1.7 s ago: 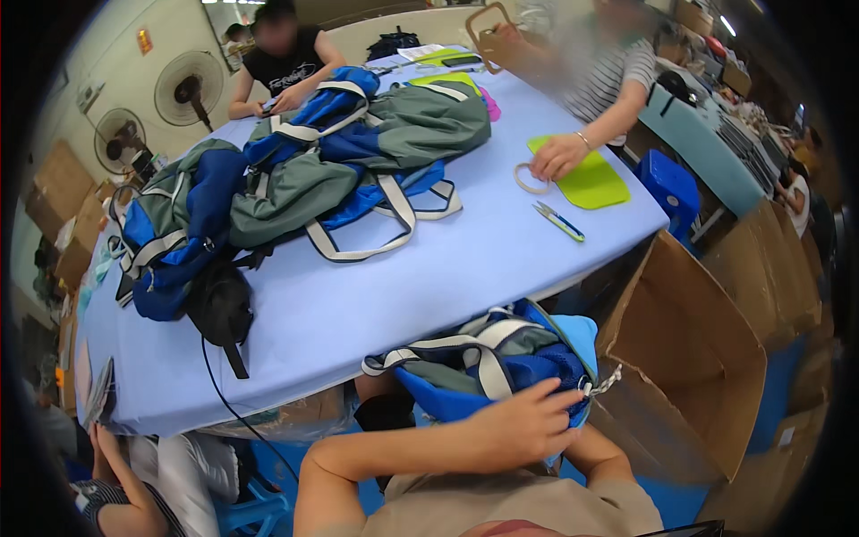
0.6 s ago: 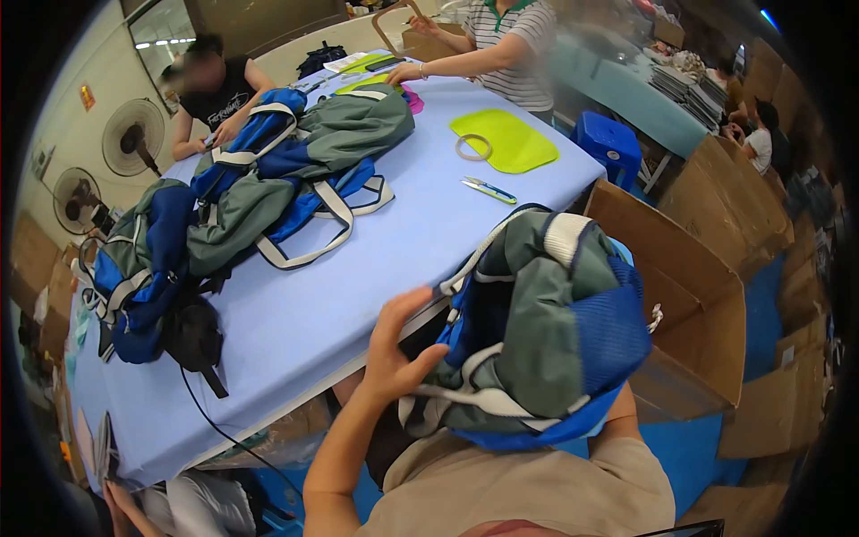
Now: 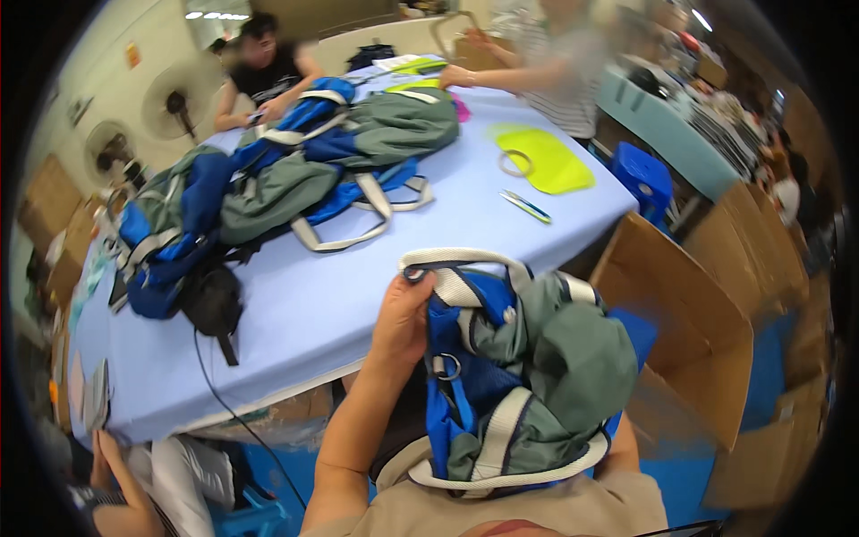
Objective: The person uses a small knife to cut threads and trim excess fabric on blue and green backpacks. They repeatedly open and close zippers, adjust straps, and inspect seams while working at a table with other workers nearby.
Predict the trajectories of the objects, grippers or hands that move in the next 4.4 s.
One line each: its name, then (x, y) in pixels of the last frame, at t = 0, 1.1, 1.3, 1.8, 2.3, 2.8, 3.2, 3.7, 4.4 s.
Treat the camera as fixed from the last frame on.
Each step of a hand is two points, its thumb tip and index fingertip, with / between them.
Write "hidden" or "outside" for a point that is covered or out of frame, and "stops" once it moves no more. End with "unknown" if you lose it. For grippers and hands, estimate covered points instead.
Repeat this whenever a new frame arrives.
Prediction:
blue and green backpack: (526, 369) (530, 365) (562, 374) (535, 363) (558, 306) (497, 325) (536, 308) (498, 308) (440, 185)
left hand: (433, 275)/(439, 260) (406, 264)/(430, 269) (452, 306)/(482, 315) (403, 306)/(445, 292) (494, 334)/(512, 329) (403, 274)/(387, 271) (517, 409)/(534, 368) (411, 225)/(410, 216) (262, 134)/(305, 117)
right hand: (595, 314)/(596, 299) (594, 355)/(596, 342) (594, 355)/(596, 341) (586, 349)/(589, 336) (577, 320)/(580, 306) (579, 334)/(581, 319) (563, 370)/(565, 354) (555, 316)/(555, 295) (569, 178)/(545, 158)

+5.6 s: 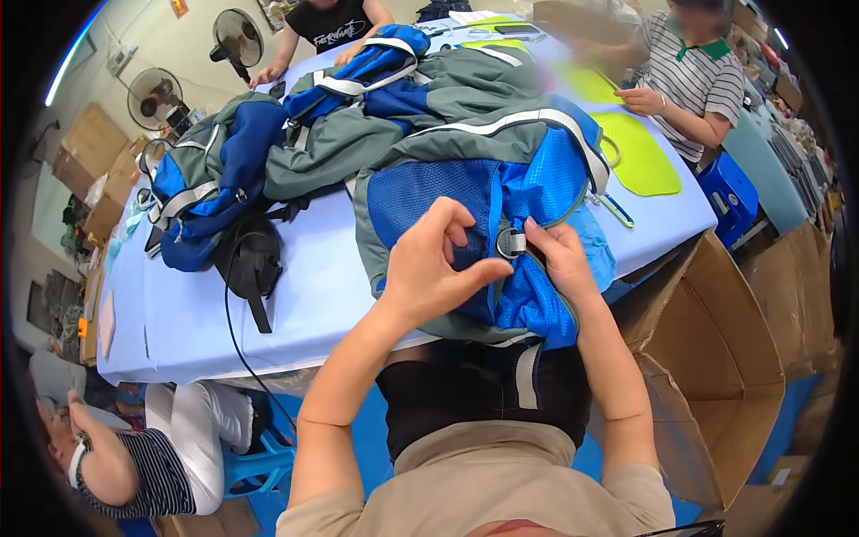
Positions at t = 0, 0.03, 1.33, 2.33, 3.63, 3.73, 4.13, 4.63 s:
blue and green backpack: (483, 226) (485, 226) (490, 200) (480, 198) (471, 204) (471, 204) (473, 205) (484, 201)
green and blue thread snips: (612, 208) (612, 208) (612, 208) (562, 159) (492, 188) (496, 183) (568, 139) (586, 149)
left hand: (492, 262)/(460, 224) (505, 278)/(465, 229) (443, 203)/(429, 182) (453, 189)/(450, 180) (450, 196)/(442, 178) (450, 197)/(443, 179) (466, 218)/(467, 195) (452, 221)/(454, 205)
right hand: (526, 219)/(510, 232) (527, 219)/(510, 230) (621, 190)/(627, 181) (560, 174)/(567, 157) (502, 197)/(511, 180) (505, 191)/(516, 179) (544, 145)/(558, 143) (559, 156)/(568, 155)

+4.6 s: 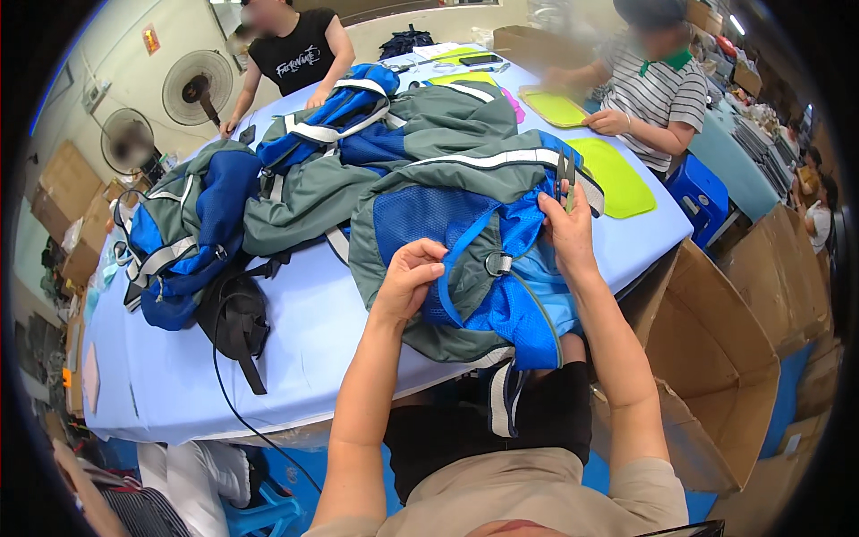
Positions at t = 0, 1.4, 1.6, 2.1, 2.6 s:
green and blue thread snips: (565, 184) (553, 293) (553, 293) (609, 319) (657, 296)
left hand: (440, 270)/(441, 254) (398, 235)/(384, 229) (409, 238)/(397, 226) (486, 352)/(492, 293) (386, 262)/(377, 269)
right hand: (540, 194)/(548, 191) (537, 309)/(544, 296) (534, 310)/(541, 298) (592, 311)/(595, 308) (639, 297)/(643, 289)

